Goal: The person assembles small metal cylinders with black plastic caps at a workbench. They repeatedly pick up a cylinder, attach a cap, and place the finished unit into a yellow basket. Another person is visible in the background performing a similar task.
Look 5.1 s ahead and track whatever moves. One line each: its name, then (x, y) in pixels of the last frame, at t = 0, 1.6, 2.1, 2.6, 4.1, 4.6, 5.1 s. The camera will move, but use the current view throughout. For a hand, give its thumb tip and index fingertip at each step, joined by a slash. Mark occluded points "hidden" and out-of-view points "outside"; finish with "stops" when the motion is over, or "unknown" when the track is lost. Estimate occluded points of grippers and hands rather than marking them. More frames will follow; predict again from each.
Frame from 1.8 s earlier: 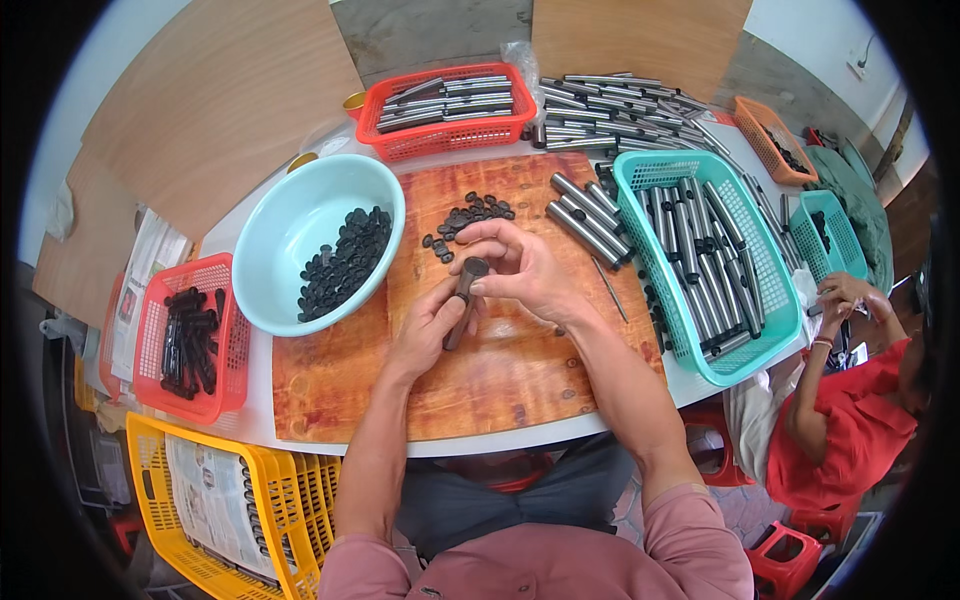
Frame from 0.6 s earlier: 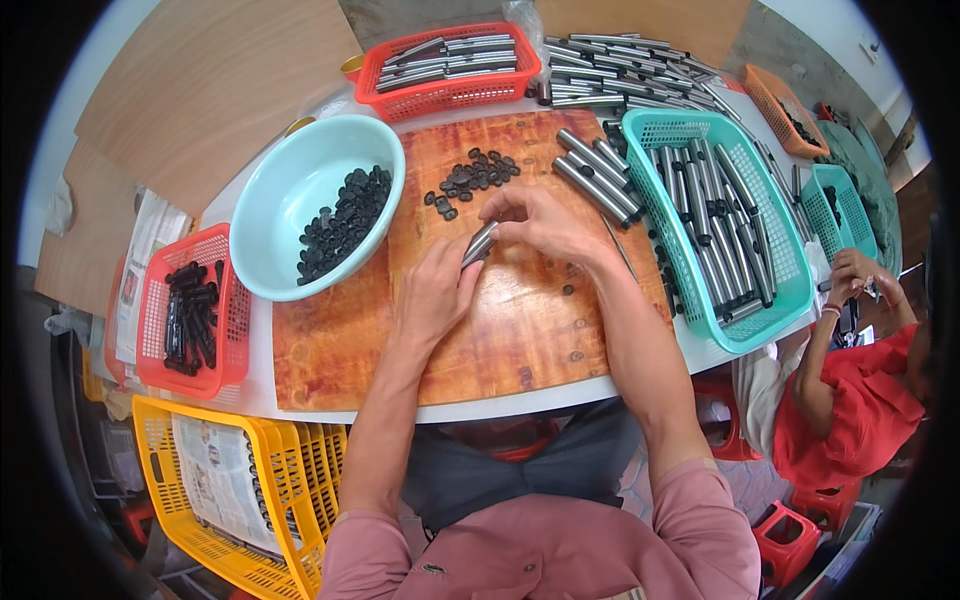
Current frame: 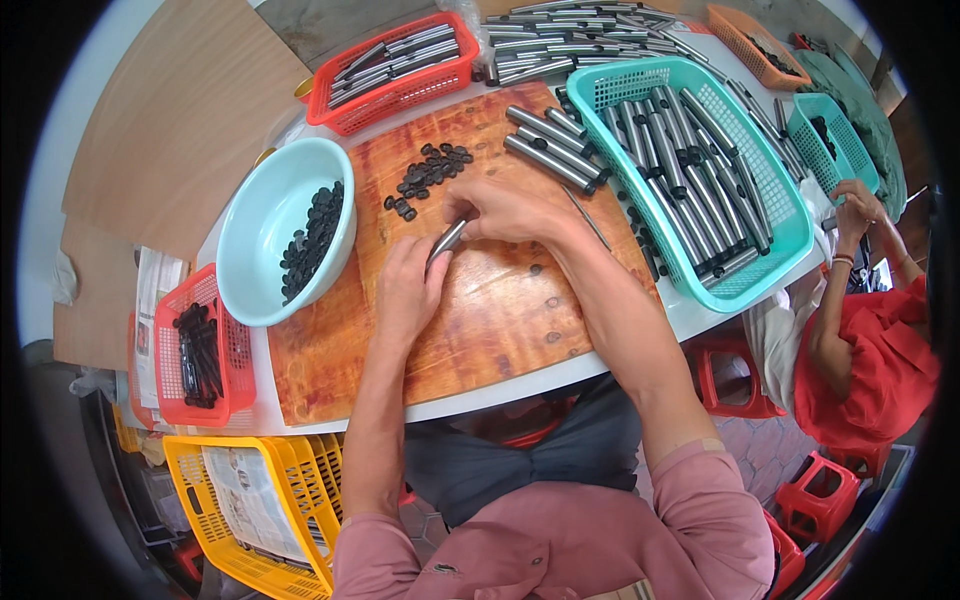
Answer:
metal cylinder with black ends: (444, 244) (432, 252) (341, 478) (281, 548) (344, 538) (353, 539) hidden
left hand: (447, 257)/(441, 240) (438, 255)/(435, 259) (333, 467)/(339, 448) (292, 551)/(271, 541) (325, 538)/(319, 532) (326, 538)/(318, 532) (324, 549)/(318, 545)
right hand: (468, 232)/(454, 216) (458, 162)/(464, 170) (477, 157)/(480, 168) (479, 161)/(484, 164) (494, 158)/(502, 157) (493, 149)/(506, 147) (468, 192)/(475, 190)

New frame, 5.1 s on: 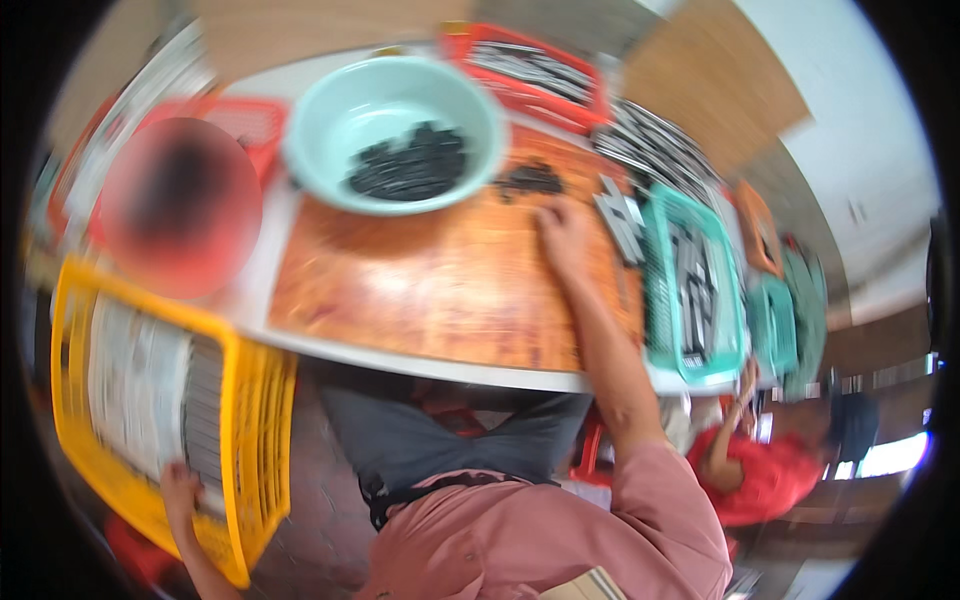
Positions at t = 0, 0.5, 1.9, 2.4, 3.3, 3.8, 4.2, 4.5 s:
metal cylinder with black ends: (614, 228) (614, 228) (614, 228) (610, 230) (564, 229) (536, 220) (533, 219) (526, 216)
left hand: (192, 474)/(185, 466) (102, 433)/(89, 422) (649, 318)/(635, 236) (698, 325)/(672, 258) (553, 222)/(555, 206) (532, 213)/(532, 199) (528, 211)/(530, 195) (519, 207)/(524, 192)
right hand: (542, 213)/(543, 214) (619, 248)/(623, 244) (604, 247)/(610, 239) (604, 247)/(615, 239) (548, 275)/(560, 261) (563, 249)/(566, 232) (547, 218)/(541, 192) (546, 214)/(547, 195)

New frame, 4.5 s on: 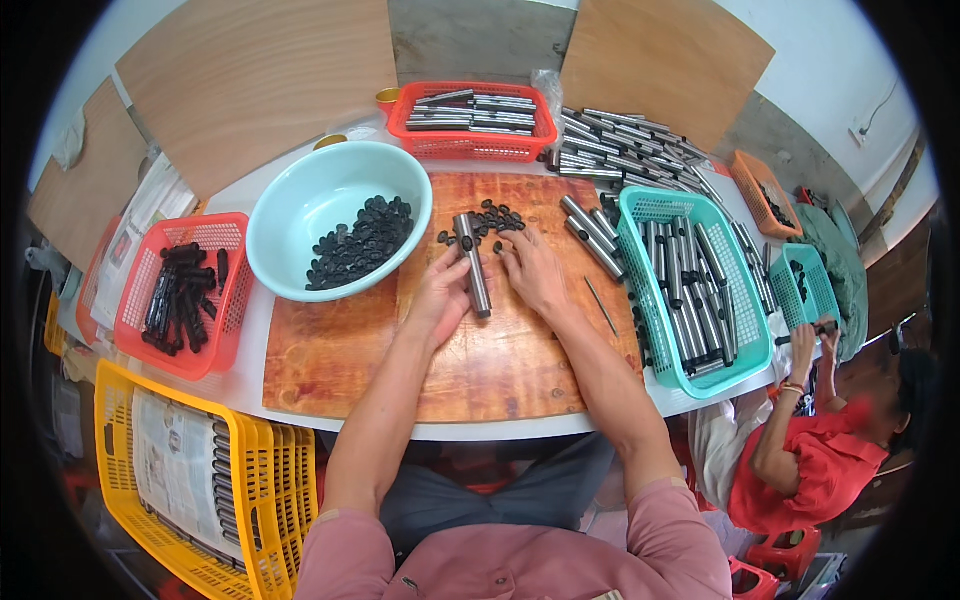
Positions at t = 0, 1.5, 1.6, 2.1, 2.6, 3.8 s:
metal cylinder with black ends: (473, 265) (478, 272) (478, 272) (480, 276) (483, 281) (477, 298)
left hand: (469, 257)/(475, 240) (474, 262)/(481, 248) (475, 262)/(481, 248) (481, 268)/(484, 244) (486, 269)/(490, 244) (479, 262)/(498, 279)
right hand: (506, 254)/(503, 235) (509, 259)/(511, 247) (509, 267)/(510, 255) (497, 261)/(498, 243) (494, 266)/(495, 249) (492, 256)/(492, 233)

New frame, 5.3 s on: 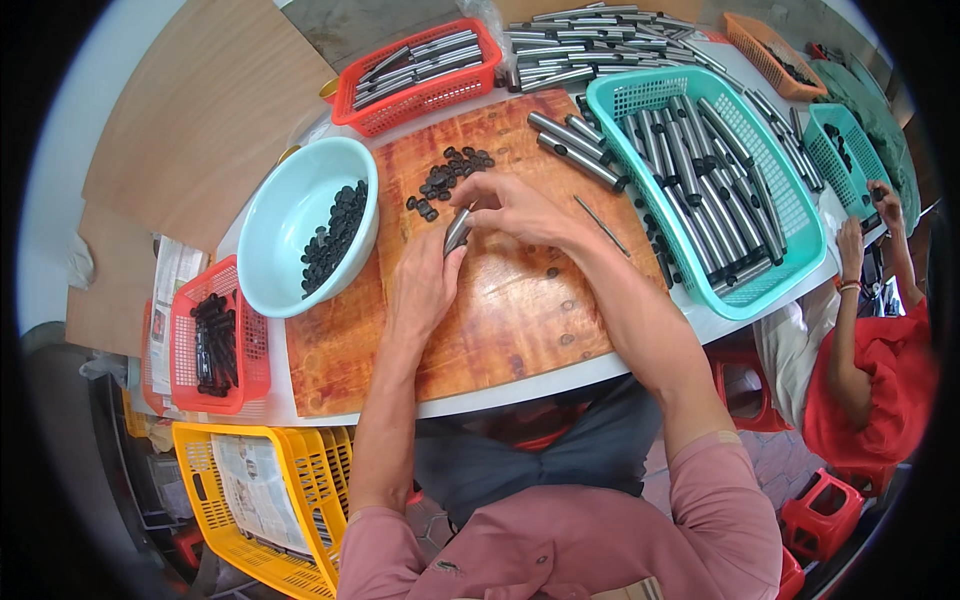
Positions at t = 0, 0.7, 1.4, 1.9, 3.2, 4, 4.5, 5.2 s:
metal cylinder with black ends: (453, 238) (461, 258) (468, 280) (470, 292) (462, 263) (435, 315) (419, 327) (312, 469)
left hand: (460, 249)/(450, 228) (469, 269)/(458, 249) (482, 281)/(471, 267) (486, 290)/(477, 276) (469, 266)/(465, 255) (410, 282)/(436, 278) (419, 331)/(417, 295) (303, 465)/(295, 448)
right hand: (469, 219)/(457, 203) (484, 249)/(463, 229) (460, 223)/(465, 221) (467, 229)/(470, 215) (477, 175)/(486, 178) (476, 174)/(486, 179) (479, 176)/(488, 181) (503, 168)/(506, 167)

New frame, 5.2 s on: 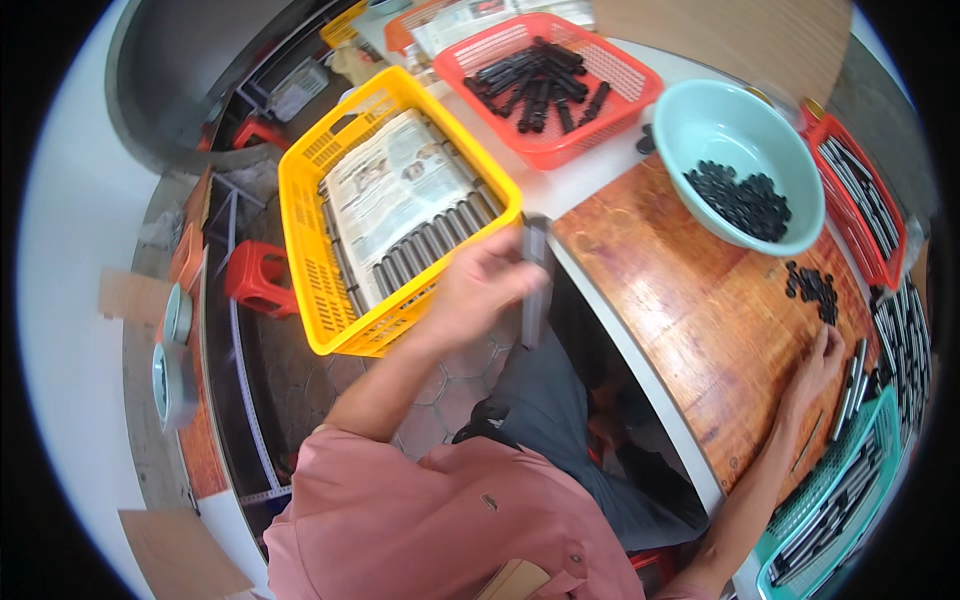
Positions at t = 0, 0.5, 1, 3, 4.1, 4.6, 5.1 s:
metal cylinder with black ends: (534, 282) (352, 247) (367, 291) hidden hidden hidden hidden
metal cylinder with black ends: (845, 399) (845, 399) (845, 399) (845, 399) (839, 365) (814, 336) (808, 337)
left hand: (539, 273)/(543, 249) (350, 257)/(358, 237) (375, 323)/(379, 316) (366, 266)/(360, 265) (622, 230)/(637, 205) (814, 315)/(823, 309) (811, 319)/(821, 310)
right hand: (824, 329)/(822, 328) (828, 333)/(828, 328) (824, 334)/(826, 330) (807, 336)/(813, 334) (833, 369)/(834, 371) (809, 331)/(809, 325) (802, 336)/(804, 331)

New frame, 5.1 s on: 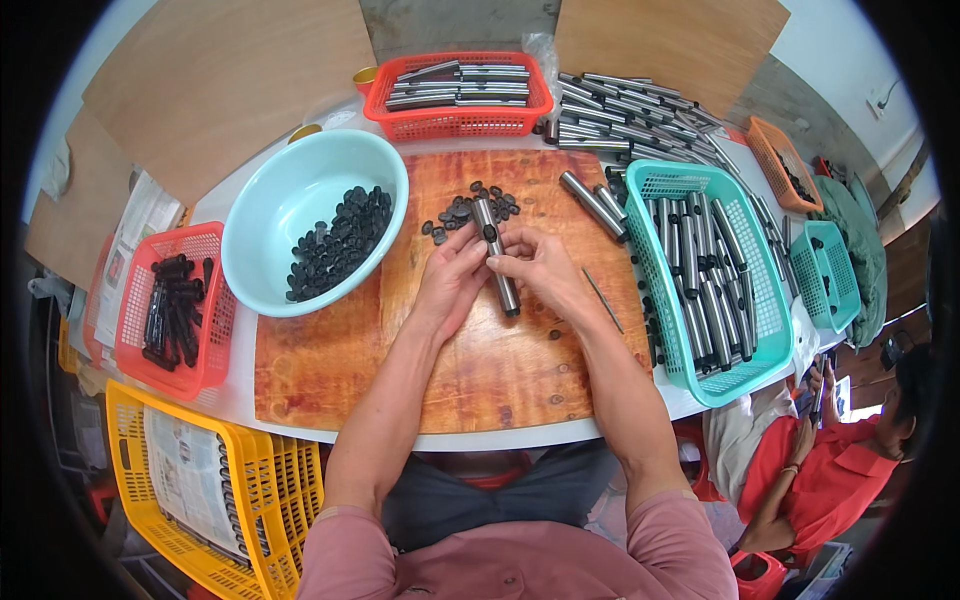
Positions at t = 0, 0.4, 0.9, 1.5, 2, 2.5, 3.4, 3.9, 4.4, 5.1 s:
metal cylinder with black ends: (495, 256) (486, 253) (480, 246) (461, 257) (450, 254) (459, 256) (465, 258) (470, 262) (485, 266) (484, 274)
small black plastic cap: hidden hidden hidden hidden (503, 238) (508, 243) (525, 243) (523, 247) (500, 236) (491, 248)
left hand: (483, 241)/(491, 218) (479, 239)/(490, 218) (483, 251)/(482, 217) (451, 229)/(463, 213) (435, 224)/(451, 209) (439, 224)/(460, 212) (451, 232)/(467, 219) (456, 232)/(474, 223) (472, 241)/(489, 225) (477, 240)/(494, 229)
right hand: (492, 261)/(496, 250) (499, 249)/(498, 246) (515, 231)/(515, 237) (512, 234)/(508, 211) (502, 243)/(502, 227) (509, 248)/(509, 238) (528, 235)/(530, 229) (528, 254)/(527, 236) (509, 248)/(507, 227) (497, 257)/(496, 238)

